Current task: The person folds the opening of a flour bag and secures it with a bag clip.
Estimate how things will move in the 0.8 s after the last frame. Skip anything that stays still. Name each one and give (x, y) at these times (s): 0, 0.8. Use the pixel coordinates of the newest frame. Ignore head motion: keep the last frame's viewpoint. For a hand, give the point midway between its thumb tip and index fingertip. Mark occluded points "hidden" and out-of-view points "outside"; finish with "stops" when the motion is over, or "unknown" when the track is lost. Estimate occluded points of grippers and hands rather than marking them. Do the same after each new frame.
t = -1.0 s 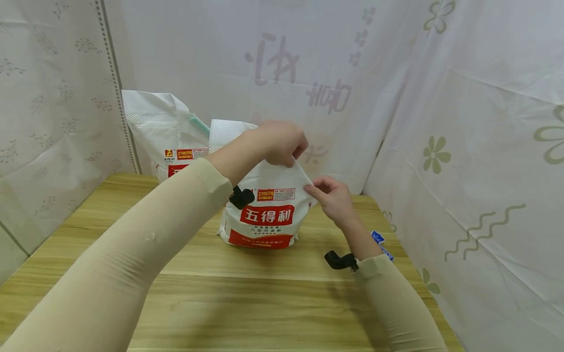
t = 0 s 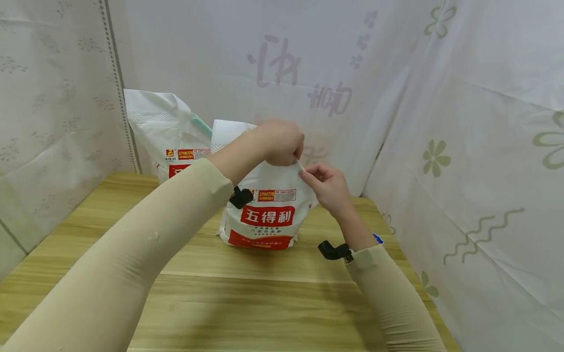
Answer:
left hand: (303, 163) (291, 145)

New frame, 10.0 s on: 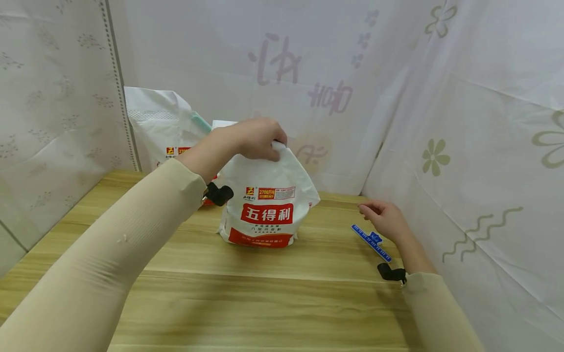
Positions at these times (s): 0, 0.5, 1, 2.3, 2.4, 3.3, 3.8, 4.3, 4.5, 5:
blue and white bag clip: (372, 242) (372, 242) (372, 242) (368, 225) (367, 217) (361, 181) (363, 176) (369, 174) (368, 173) (351, 169)
right hand: (370, 208) (389, 231) (389, 239) (386, 220) (385, 214) (379, 182) (381, 179) (387, 173) (387, 171) (369, 163)

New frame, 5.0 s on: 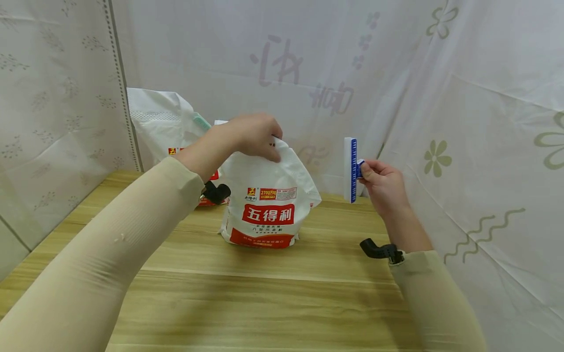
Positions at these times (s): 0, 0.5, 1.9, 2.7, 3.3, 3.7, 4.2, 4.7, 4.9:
blue and white bag clip: (352, 170) (327, 169) (302, 172) stops
left hand: (286, 155) (280, 154) (282, 153) (282, 152) (282, 152) (287, 150) (294, 146) (294, 142) (294, 141)
right hand: (371, 164) (345, 161) (321, 164) (319, 165) (318, 166) (322, 165) (325, 193) stops

